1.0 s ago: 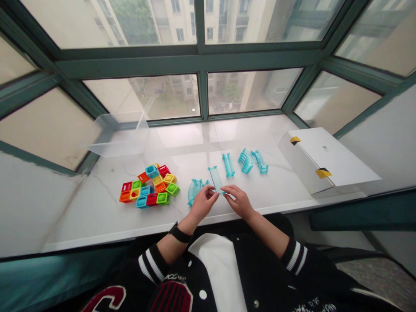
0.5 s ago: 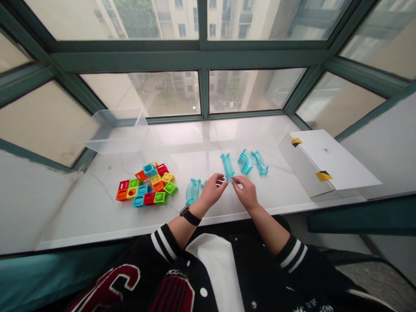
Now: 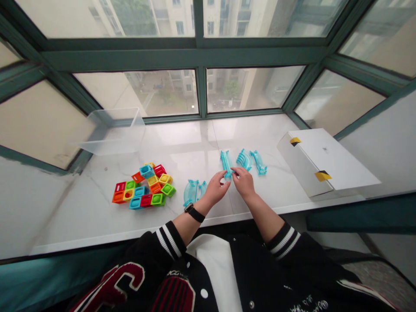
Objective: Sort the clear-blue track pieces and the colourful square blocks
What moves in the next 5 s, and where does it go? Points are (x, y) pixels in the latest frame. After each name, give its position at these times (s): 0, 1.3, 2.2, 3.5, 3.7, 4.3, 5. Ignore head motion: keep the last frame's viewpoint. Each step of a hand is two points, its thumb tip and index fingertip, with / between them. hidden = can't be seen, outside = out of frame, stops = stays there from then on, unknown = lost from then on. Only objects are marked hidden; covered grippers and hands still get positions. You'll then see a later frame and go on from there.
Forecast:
left hand: (229, 182)/(229, 171) (230, 187)/(226, 172) (228, 187)/(225, 173) (192, 210)/(193, 197) (193, 209)/(195, 199) (187, 204)/(187, 201) (181, 199)/(179, 199)
right hand: (234, 173)/(229, 169) (233, 174)/(231, 167) (234, 178)/(232, 169) (212, 205)/(205, 197) (212, 204)/(205, 196) stops

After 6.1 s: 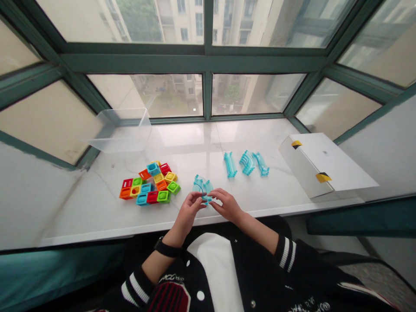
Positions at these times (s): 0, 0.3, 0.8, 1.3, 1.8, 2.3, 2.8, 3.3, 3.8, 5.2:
clear-blue curved track piece: (201, 188) (201, 188) (208, 188) (230, 168) (249, 160) stops
left hand: (201, 198)/(200, 195) (202, 199)/(201, 195) (206, 200)/(206, 193) (229, 191)/(230, 179) (252, 175)/(250, 161) (251, 176)/(248, 161) (251, 176)/(248, 162) (251, 175)/(246, 160) (252, 176)/(247, 161) (198, 204)/(199, 198)
right hand: (210, 202)/(206, 196) (210, 202)/(206, 198) (216, 198)/(211, 197) (238, 184)/(234, 181) (256, 167)/(253, 165) (254, 167)/(251, 164) (254, 168)/(251, 164) (254, 168)/(252, 161) (254, 168)/(253, 161) (214, 206)/(210, 198)

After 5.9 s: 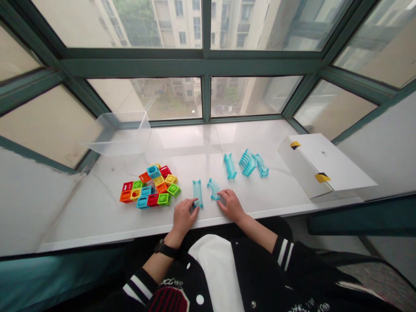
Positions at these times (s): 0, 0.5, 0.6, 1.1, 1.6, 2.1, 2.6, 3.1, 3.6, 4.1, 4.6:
clear-blue curved track piece: (214, 189) (215, 188) (215, 188) (215, 187) (220, 179) (251, 160) stops
left hand: (197, 207)/(198, 200) (196, 207)/(197, 199) (196, 207)/(197, 199) (196, 206)/(198, 201) (216, 198)/(219, 188) (245, 179)/(247, 169) (251, 174)/(252, 163) (250, 175)/(252, 164) (252, 175)/(247, 160) (251, 176)/(248, 160) (239, 175)/(239, 164)
right hand: (220, 201)/(216, 195) (222, 199)/(217, 197) (222, 199)/(218, 198) (223, 199)/(219, 199) (227, 191)/(224, 191) (255, 171)/(251, 169) (257, 166)/(254, 164) (256, 166)/(253, 164) (256, 167)/(256, 160) (256, 167)/(256, 160) (259, 175)/(259, 169)

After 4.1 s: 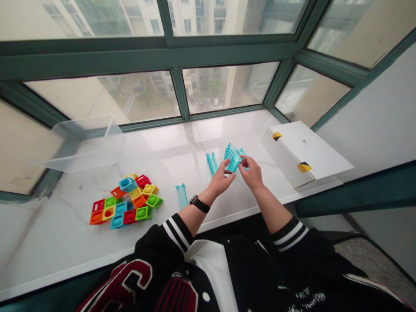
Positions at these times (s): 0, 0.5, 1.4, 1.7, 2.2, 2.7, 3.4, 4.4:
clear-blue straight track piece: (182, 196) (182, 196) (182, 196) (182, 196) (186, 199) (192, 189) (211, 165) (212, 165)
left hand: (235, 175)/(230, 159) (222, 176)/(221, 165) (176, 210)/(177, 209) (179, 212)/(181, 204) (186, 218)/(189, 206) (191, 213)/(193, 199) (211, 187)/(211, 174) (215, 184)/(215, 172)
right hand: (240, 165)/(239, 157) (243, 172)/(244, 166) (210, 199)/(207, 199) (195, 213)/(188, 203) (197, 210)/(193, 208) (202, 202)/(197, 200) (218, 176)/(214, 171) (221, 172)/(216, 167)

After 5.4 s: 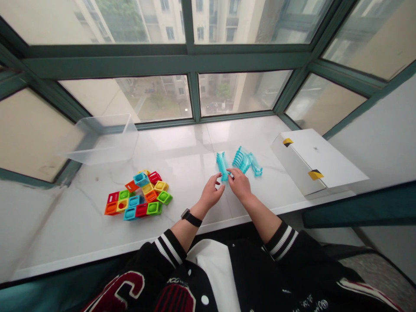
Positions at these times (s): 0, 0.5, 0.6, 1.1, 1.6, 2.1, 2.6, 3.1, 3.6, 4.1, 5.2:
cluster of colourful square blocks: (138, 196) (138, 196) (138, 196) (138, 196) (138, 196) (138, 196) (138, 196) (140, 197) (141, 198) (153, 202) (182, 204)
green square block: (164, 198) (164, 198) (164, 198) (164, 198) (164, 198) (164, 198) (164, 198) (164, 198) (165, 199) (178, 205) (208, 197)
left hand: (224, 186)/(222, 173) (223, 186)/(222, 174) (223, 186)/(222, 174) (223, 186)/(223, 174) (223, 186)/(223, 175) (211, 191)/(213, 182) (140, 195)/(136, 187) (133, 190)/(129, 184) (137, 191)/(134, 186) (150, 193)/(148, 191) (175, 206)/(170, 194)
right hand: (230, 175)/(226, 169) (232, 179)/(229, 170) (231, 179)/(229, 170) (232, 177)/(229, 169) (232, 176)/(229, 169) (233, 186)/(231, 179) (233, 192)/(229, 187) (233, 192)/(230, 187) (233, 192)/(229, 187) (233, 192)/(229, 188) (229, 195)/(226, 194)

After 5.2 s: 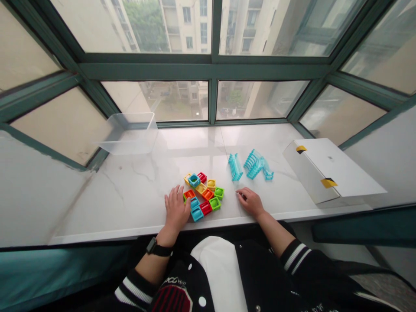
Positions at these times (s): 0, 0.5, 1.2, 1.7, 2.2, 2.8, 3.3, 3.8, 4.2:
left hand: (188, 198)/(184, 187) (186, 187)/(191, 173) (186, 185)/(188, 179) (181, 188)/(184, 181) (210, 201)/(215, 190) (210, 203)/(214, 195) (218, 208)/(218, 193) (221, 206)/(218, 191) (223, 207)/(220, 190)
right hand: (239, 194)/(236, 193) (239, 195)/(236, 193) (239, 195)/(236, 194) (223, 202)/(220, 192) (218, 204)/(216, 192) (229, 200)/(226, 191) (232, 196)/(229, 190) (223, 202)/(222, 193) (221, 207)/(221, 193)

